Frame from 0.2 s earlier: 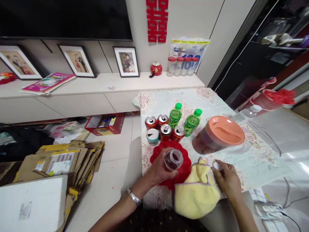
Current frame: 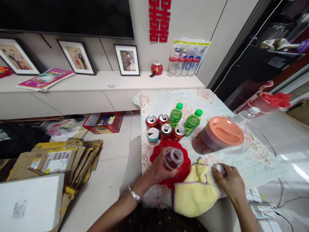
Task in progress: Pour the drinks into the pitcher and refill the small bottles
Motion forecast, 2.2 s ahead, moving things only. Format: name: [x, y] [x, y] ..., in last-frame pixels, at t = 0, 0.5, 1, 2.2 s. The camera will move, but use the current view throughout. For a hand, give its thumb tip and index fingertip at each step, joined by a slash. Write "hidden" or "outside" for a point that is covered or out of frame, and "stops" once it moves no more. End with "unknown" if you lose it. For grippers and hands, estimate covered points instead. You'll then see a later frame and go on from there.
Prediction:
white bottle cap: [220, 169] [189, 161] [173, 155] [176, 158]
right hand: [216, 168]/[218, 166] [190, 164]/[186, 155] [178, 159]/[173, 157] [180, 161]/[170, 153]

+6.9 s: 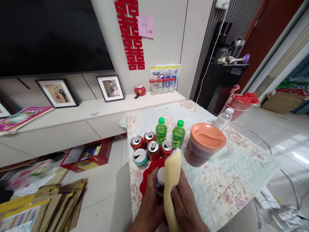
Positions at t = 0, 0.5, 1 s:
yellow cloth: [172, 184] [178, 199] [172, 194]
left hand: [173, 195]/[159, 169] [170, 195]/[160, 171] [167, 192]/[157, 171]
right hand: [172, 184]/[167, 169] [168, 164]/[168, 173] [171, 175]/[167, 178]

